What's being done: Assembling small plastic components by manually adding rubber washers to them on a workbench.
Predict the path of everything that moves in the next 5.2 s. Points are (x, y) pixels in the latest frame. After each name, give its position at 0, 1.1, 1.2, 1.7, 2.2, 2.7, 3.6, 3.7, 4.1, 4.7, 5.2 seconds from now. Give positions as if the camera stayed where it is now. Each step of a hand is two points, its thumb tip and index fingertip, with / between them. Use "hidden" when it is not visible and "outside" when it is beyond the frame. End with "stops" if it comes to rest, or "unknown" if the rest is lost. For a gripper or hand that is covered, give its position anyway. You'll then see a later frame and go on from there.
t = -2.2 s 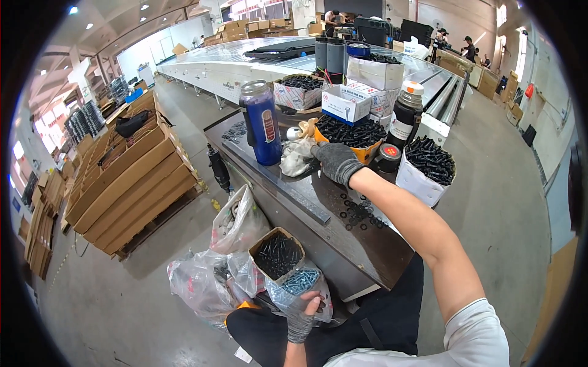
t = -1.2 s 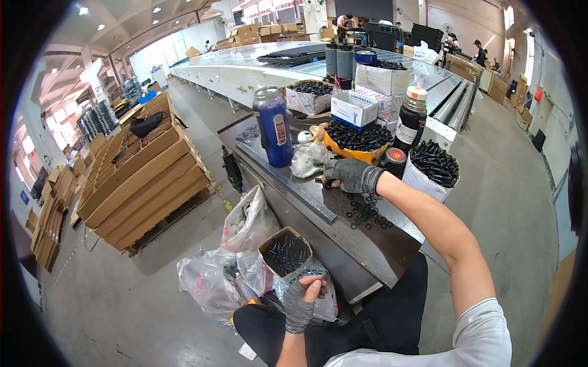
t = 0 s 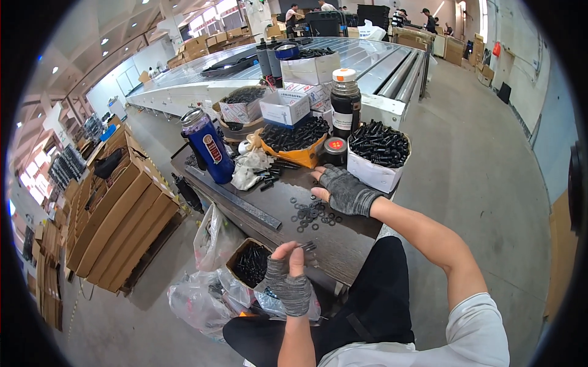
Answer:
bunch of black plastic pins: (307, 247) (309, 266) (312, 266) (314, 263) (317, 262) (330, 250) (318, 250) (313, 251) (307, 256) stops
black rubber washer: hidden hidden hidden (336, 226) (360, 250) (352, 241) (322, 253) hidden hidden hidden hidden
left hand: (298, 250)/(293, 244) (298, 268)/(293, 262) (301, 268)/(296, 262) (306, 267)/(300, 261) (309, 266)/(302, 259) (324, 256)/(315, 249) (313, 255)/(308, 251) (303, 258)/(304, 252) (297, 263)/(299, 257) stops
right hand: (315, 193)/(316, 174) (350, 221)/(337, 211) (348, 226)/(335, 215) (345, 233)/(340, 225) (378, 260)/(363, 249) (358, 238)/(349, 239) (330, 253)/(326, 246) (338, 244)/(332, 238) (352, 223)/(339, 218) (345, 224)/(337, 217) (358, 230)/(352, 222)

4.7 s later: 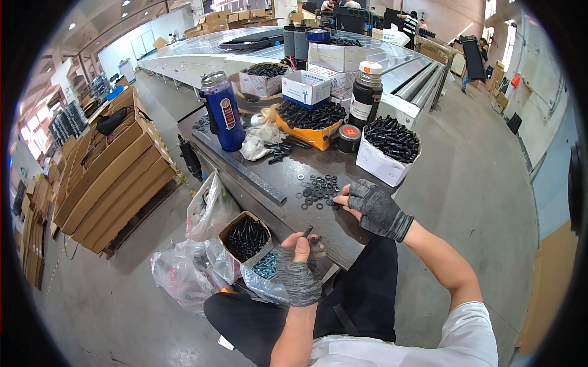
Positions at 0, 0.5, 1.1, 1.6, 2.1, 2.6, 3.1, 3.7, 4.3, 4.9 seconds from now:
bunch of black plastic pins: (311, 234) (309, 236) (311, 238) (313, 240) (316, 239) (311, 241) (325, 239) (324, 234) (321, 236) (302, 247)
black rubber washer: hidden (349, 212) (354, 214) (355, 221) (353, 224) (354, 233) (353, 227) (326, 228) (322, 231) hidden
left hand: (301, 240)/(301, 235) (299, 240)/(300, 235) (301, 243)/(302, 237) (302, 243)/(302, 237) (306, 243)/(304, 237) (302, 244)/(302, 238) (317, 244)/(314, 237) (318, 240)/(316, 235) (316, 240)/(316, 235) (297, 250)/(296, 244)
right hand: (348, 209)/(341, 201) (359, 216)/(356, 208) (359, 218)/(359, 212) (368, 224)/(362, 210) (359, 233)/(352, 223) (364, 252)/(359, 237) (361, 224)/(354, 216) (331, 223)/(325, 222) (326, 226)/(320, 222) (305, 247)/(297, 234)

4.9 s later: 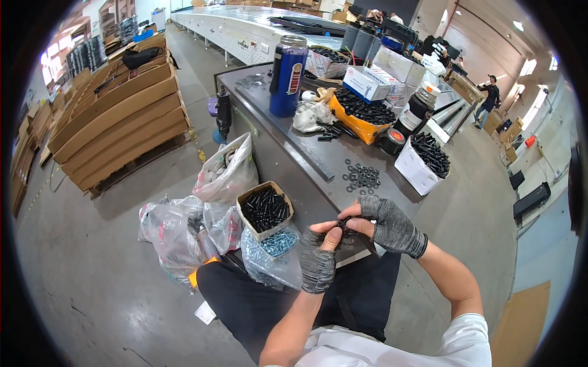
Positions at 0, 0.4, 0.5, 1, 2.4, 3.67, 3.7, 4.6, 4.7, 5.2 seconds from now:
bunch of black plastic pins: (344, 227) (311, 243) (297, 249) hidden hidden hidden hidden hidden hidden hidden
bunch of black plastic pins: hidden hidden hidden hidden hidden hidden hidden (350, 192) (355, 197) (356, 204)
left hand: (335, 229)/(334, 223) (306, 246)/(305, 241) (295, 251)/(294, 246) (280, 254)/(279, 249) (323, 143)/(324, 130) (353, 157)/(358, 151) (352, 159)/(357, 153) (344, 192)/(340, 185) (347, 197)/(344, 189) (349, 205)/(345, 199)
right hand: (350, 226)/(344, 213) (314, 250)/(312, 237) (304, 249)/(302, 241) (260, 205)/(259, 201) (376, 162)/(377, 155) (369, 149)/(364, 145) (369, 148)/(363, 144) (384, 196)/(374, 181) (383, 197)/(372, 180) (393, 208)/(386, 196)

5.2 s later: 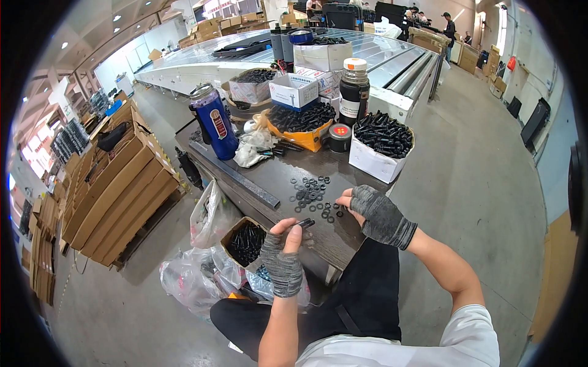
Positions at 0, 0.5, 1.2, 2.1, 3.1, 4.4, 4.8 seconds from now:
bunch of black plastic pins: (306, 223) (303, 229) (318, 243) (313, 232) (304, 239) (304, 248) (311, 251)
black rubber washer: hidden (336, 207) (361, 240) (322, 223) hidden hidden hidden
black rubber washer: hidden hidden hidden hidden hidden (339, 206) (359, 232)
left hand: (297, 227)/(295, 221) (295, 233)/(293, 226) (310, 248)/(306, 241) (309, 239)/(299, 234) (293, 247)/(294, 243) (294, 254)/(294, 249) (299, 258)/(300, 253)
right hand: (356, 210)/(341, 201) (353, 220)/(343, 212) (373, 241)/(363, 238) (327, 225)/(324, 220) (329, 233)/(325, 225) (353, 226)/(346, 210) (370, 248)/(361, 237)

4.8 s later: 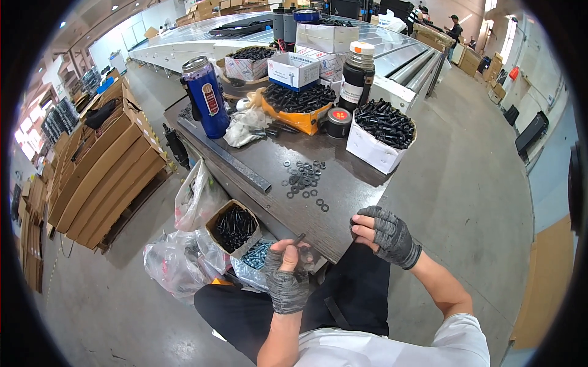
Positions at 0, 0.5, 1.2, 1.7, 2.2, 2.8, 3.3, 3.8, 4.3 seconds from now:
bunch of black plastic pins: (301, 240) (314, 239) (307, 235) (293, 240) (280, 250) (252, 248) hidden hidden hidden
black rubber washer: (353, 223) (366, 211) (302, 224) (290, 234) hidden hidden hidden hidden hidden
left hand: (288, 248)/(290, 242) (303, 247)/(303, 240) (296, 242)/(302, 237) (284, 245)/(289, 241) (275, 256)/(279, 250) (258, 269)/(256, 260) (268, 267)/(269, 260) stops
right hand: (362, 240)/(354, 228) (366, 212)/(367, 207) (307, 224)/(308, 219) (302, 239)/(298, 233) (284, 257)/(276, 244) (254, 245)/(251, 241) (255, 222)/(252, 218) (257, 167)/(257, 157) (276, 136)/(277, 129)

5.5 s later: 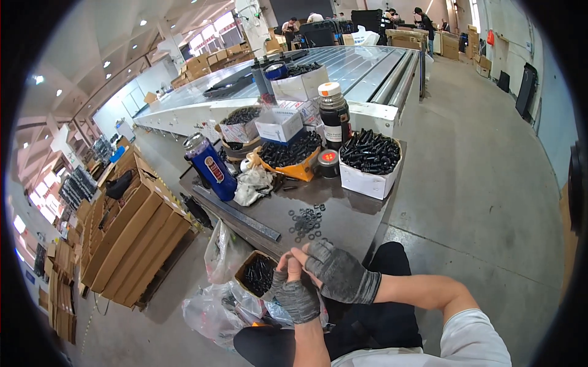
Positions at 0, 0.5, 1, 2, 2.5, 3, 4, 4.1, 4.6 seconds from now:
bunch of black plastic pins: hidden (325, 264) (317, 259) (312, 262) (315, 265) (326, 272) (319, 267) stops
black rubber washer: hidden hidden hidden (340, 250) (344, 259) (358, 263) (325, 258) (324, 257) (322, 266)
left hand: (291, 259)/(292, 253) (329, 264)/(327, 253) (318, 267)/(312, 259) (313, 269)/(308, 261) (317, 272)/(311, 264) (327, 279)/(321, 272) (324, 271)/(313, 269) stops
right hand: (307, 269)/(295, 249) (330, 265)/(323, 256) (335, 232)/(329, 225) (363, 254)/(346, 247) (361, 276)/(346, 260) (365, 266)/(359, 262) (331, 257)/(328, 254) (330, 255)/(327, 253) (331, 270)/(326, 262)

